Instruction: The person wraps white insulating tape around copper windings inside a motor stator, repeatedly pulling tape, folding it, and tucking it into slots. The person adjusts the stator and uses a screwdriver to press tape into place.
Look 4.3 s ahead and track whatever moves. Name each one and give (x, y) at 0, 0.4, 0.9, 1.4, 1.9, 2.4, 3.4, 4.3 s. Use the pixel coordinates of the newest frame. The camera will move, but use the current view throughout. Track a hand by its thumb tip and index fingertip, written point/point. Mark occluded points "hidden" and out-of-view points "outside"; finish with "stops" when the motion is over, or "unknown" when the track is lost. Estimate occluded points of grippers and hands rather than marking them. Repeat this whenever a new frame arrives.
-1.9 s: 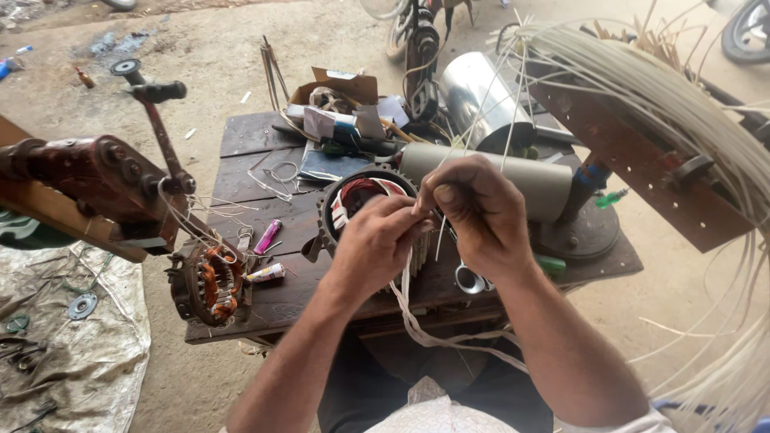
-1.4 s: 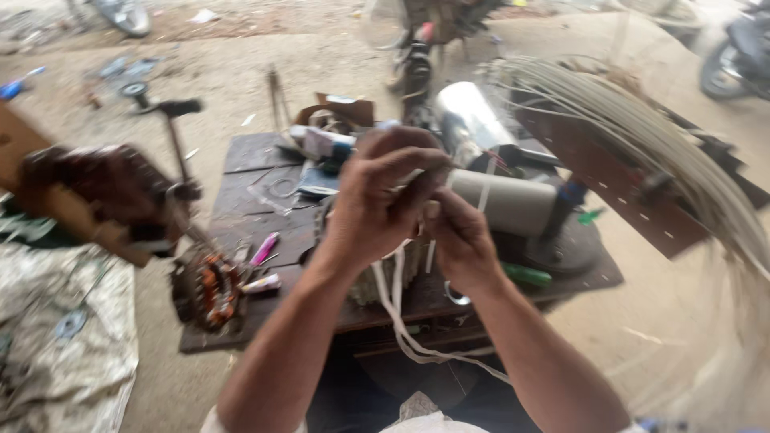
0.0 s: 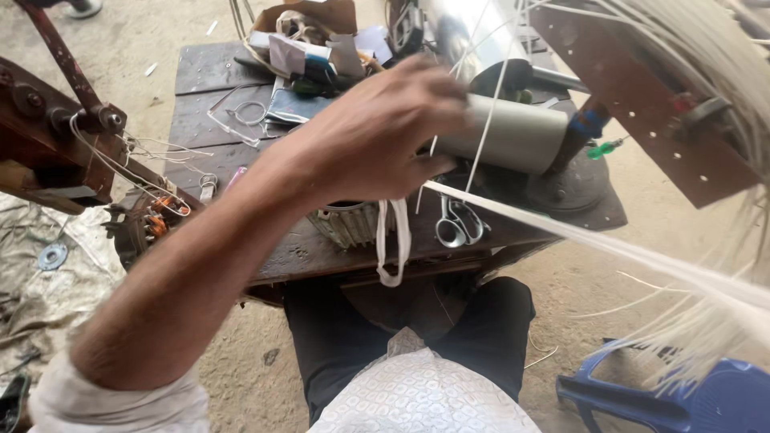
green ribbed motor stator with copper windings: (355, 210) (355, 210) (355, 210) (355, 210) (355, 210) (355, 210) (351, 197) (330, 180)
long white cloth tape: (517, 214) (445, 238) (393, 136) (396, 181) (400, 227) (419, 234) (441, 158) (421, 284)
left hand: (450, 167)/(474, 129) (382, 172)/(384, 156) unknown
right hand: (755, 241)/(765, 230) (670, 295)/(678, 283) (403, 221)/(410, 206) unknown

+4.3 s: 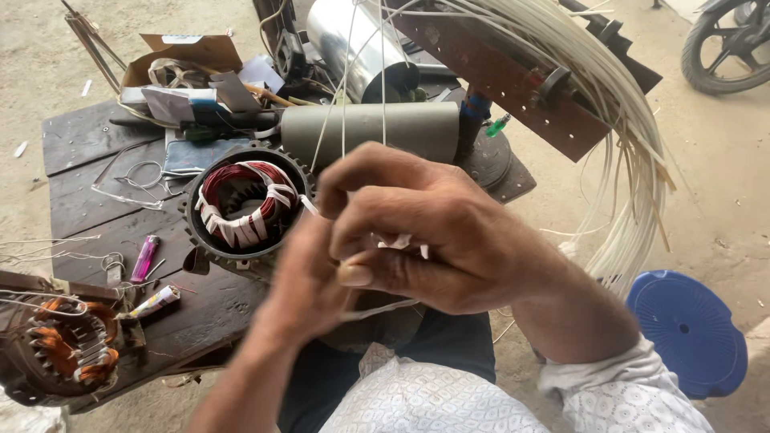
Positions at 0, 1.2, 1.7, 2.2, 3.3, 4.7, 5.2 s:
long white cloth tape: (361, 307) (404, 323) (381, 291) (356, 247) (413, 286) (334, 285) (336, 325)
twisted copper wire needle: hidden (405, 259) hidden hidden hidden (350, 316) (208, 153)
left hand: (371, 245)/(370, 228) (384, 285)/(398, 275) (339, 286)/(335, 231) (408, 316)/(394, 269) (381, 331)/(380, 318) (313, 328)/(321, 317) (193, 214)/(192, 191)
right hand: (346, 281)/(346, 254) (439, 269)/(445, 245) (445, 290)/(436, 253) (394, 253)/(397, 242) (505, 331)/(509, 324) (379, 319)/(373, 312) (267, 149)/(256, 148)

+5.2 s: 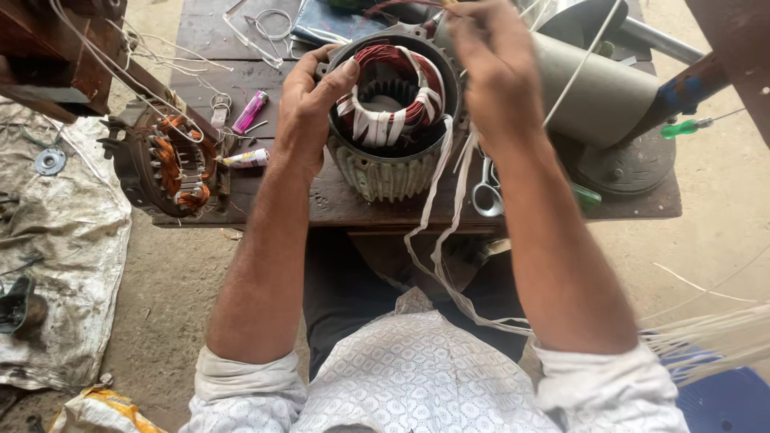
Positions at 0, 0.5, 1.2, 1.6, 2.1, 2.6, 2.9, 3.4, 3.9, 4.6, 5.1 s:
green ribbed motor stator with copper windings: (389, 114) (431, 183) (411, 182) (399, 108) (394, 112) (384, 112) (378, 113) (388, 122) (383, 124) (386, 94) (376, 122)
long white cloth tape: (436, 259) (458, 289) (464, 295) (432, 267) (434, 277) (441, 288) (447, 295) (437, 290) (435, 293) (408, 278) (399, 272)
twisted copper wire needle: (403, 5) hidden hidden (470, 85) (514, 114) (471, 162) (465, 143) (471, 169) (472, 165) (471, 136) (471, 107)
green-handled screwdriver: (584, 194) (584, 194) (584, 194) (584, 194) (584, 194) (577, 191) (568, 191) stops
silver-handled scissors: (487, 192) (487, 192) (487, 192) (487, 192) (487, 192) (492, 138) (515, 159) stops
left hand: (346, 71)/(339, 48) (432, 223)/(417, 142) (429, 270)/(434, 231) (406, 130)/(401, 108) (393, 124)/(375, 90) (409, 202)/(383, 169) (417, 192)/(388, 172) (422, 199)/(390, 167) (414, 196)/(389, 175) (298, 88)/(338, 54) (308, 120)/(309, 65)
right hand: (469, 31)/(455, 25) (536, 175)/(523, 172) (513, 193)/(503, 195) (472, 117)/(464, 119) (543, 142)/(535, 146) (497, 161)/(494, 160) (493, 141)/(495, 140) (503, 173)/(499, 171) (506, 174)/(501, 175) (456, 63)/(444, 73) (450, 126)/(440, 130)

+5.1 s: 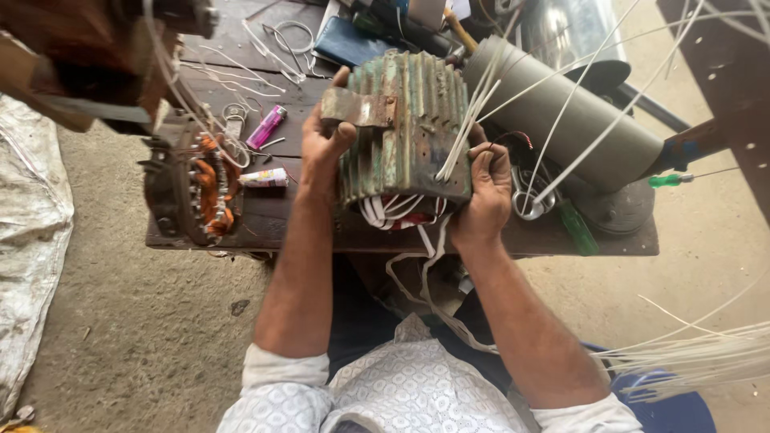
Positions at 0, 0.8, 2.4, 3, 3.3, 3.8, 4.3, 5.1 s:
green ribbed motor stator with copper windings: (403, 135) (436, 127) (456, 142) (454, 150) stops
long white cloth tape: (425, 289) (463, 309) (462, 296) (434, 253) (429, 256) (423, 239) (418, 256) (411, 283)
twisted copper wire needle: (511, 135) (575, 163) (469, 237) (435, 262) (471, 221) (453, 205) hidden hidden
left hand: (349, 129)/(342, 69) (446, 78)/(425, 76) (439, 146)/(437, 144) (409, 246)/(414, 241) (416, 233)/(403, 216) (415, 219)/(408, 214) (410, 217)/(410, 218) (421, 224)/(421, 217)
right hand: (488, 150)/(478, 152) (531, 191)/(521, 193) (495, 257)/(497, 247) (461, 288)/(457, 281) (478, 248)/(481, 244) (455, 219)/(463, 210) (448, 214)/(455, 192) (447, 188)/(444, 200)

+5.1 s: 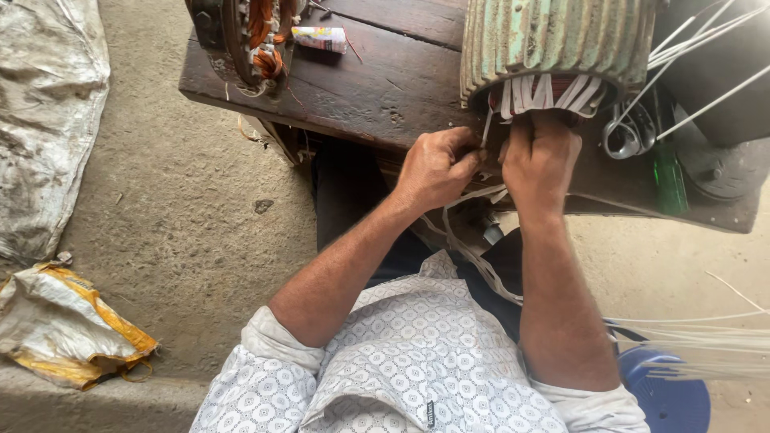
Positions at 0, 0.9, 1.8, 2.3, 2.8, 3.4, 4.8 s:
long white cloth tape: (455, 216) (488, 205) (413, 254) (373, 241) (449, 193) (506, 234) (532, 221)
twisted copper wire needle: hidden (443, 234) hidden hidden (414, 187) hidden (545, 154)
left hand: (481, 153)/(481, 147) (439, 270)/(447, 276) (391, 244)/(381, 236) (256, 341)/(248, 361) (356, 190)/(352, 186) (502, 161)/(502, 135) (498, 188)/(497, 145)
right hand: (522, 114)/(514, 129) (499, 205)/(500, 187) (722, 379)/(709, 377) (479, 254)/(479, 256) (433, 215)/(449, 226) (558, 326)/(540, 338) (556, 193)/(567, 165)

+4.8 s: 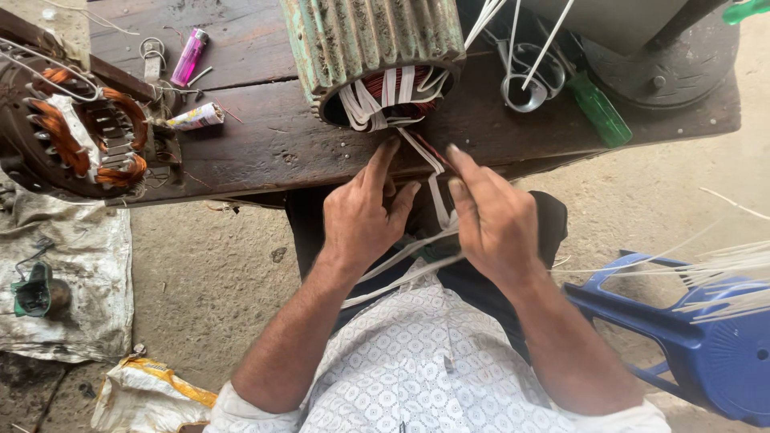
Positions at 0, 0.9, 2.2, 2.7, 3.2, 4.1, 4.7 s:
long white cloth tape: (439, 216) (397, 244) (387, 232) (397, 204) (395, 221) (400, 220) (400, 195)
twisted copper wire needle: (427, 144) hidden hidden hidden hidden hidden (412, 258)
left hand: (414, 186)/(393, 146) (401, 190)/(393, 182) (386, 159)/(399, 136) (380, 163)/(370, 135) (382, 135)/(372, 125) (378, 128)/(372, 121) (413, 313)/(415, 314)
right hand: (454, 180)/(454, 148) (426, 146)/(425, 107) (420, 104)/(426, 104) (436, 99)/(448, 102) (414, 112)/(426, 106) (415, 113)/(425, 119) (465, 205)/(459, 183)

